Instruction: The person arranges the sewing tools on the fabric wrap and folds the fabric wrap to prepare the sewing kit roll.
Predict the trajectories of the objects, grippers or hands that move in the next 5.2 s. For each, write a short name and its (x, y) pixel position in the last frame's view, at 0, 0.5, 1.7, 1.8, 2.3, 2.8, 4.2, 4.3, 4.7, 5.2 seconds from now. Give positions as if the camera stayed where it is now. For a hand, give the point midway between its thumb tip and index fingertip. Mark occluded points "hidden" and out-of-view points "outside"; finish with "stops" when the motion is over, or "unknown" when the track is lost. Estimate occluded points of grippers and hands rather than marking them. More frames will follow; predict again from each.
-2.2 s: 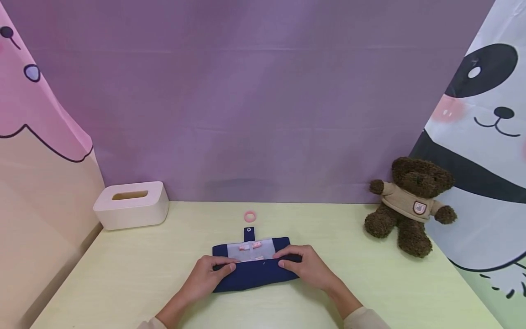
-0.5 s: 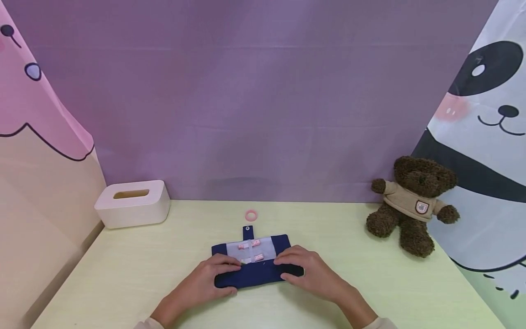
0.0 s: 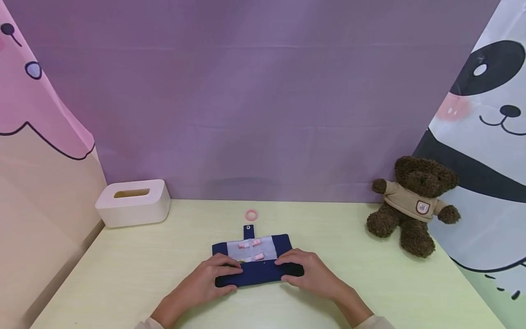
navy blue fabric sewing wrap: (256, 262) (255, 262) (258, 267) (258, 267) (257, 265) (257, 266) (271, 272) stops
left hand: (251, 276) (251, 274) (249, 257) (249, 256) (245, 252) (247, 254) (263, 265) stops
right hand: (288, 268) (285, 268) (286, 253) (286, 252) (285, 250) (285, 252) (292, 258) (290, 252) (279, 240) (278, 248)

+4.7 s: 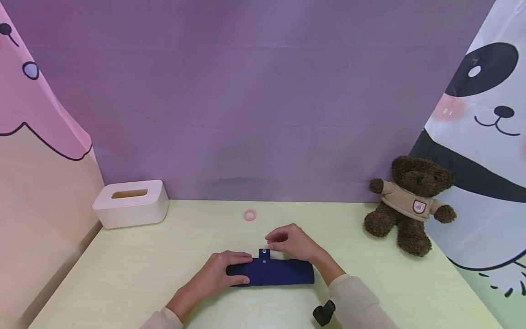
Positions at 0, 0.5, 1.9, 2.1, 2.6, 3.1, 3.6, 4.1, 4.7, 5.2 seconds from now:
right hand: (277, 240) (277, 248) (275, 251) (275, 251) (275, 252) (275, 258) (273, 258) (272, 259) (271, 261) (271, 264)

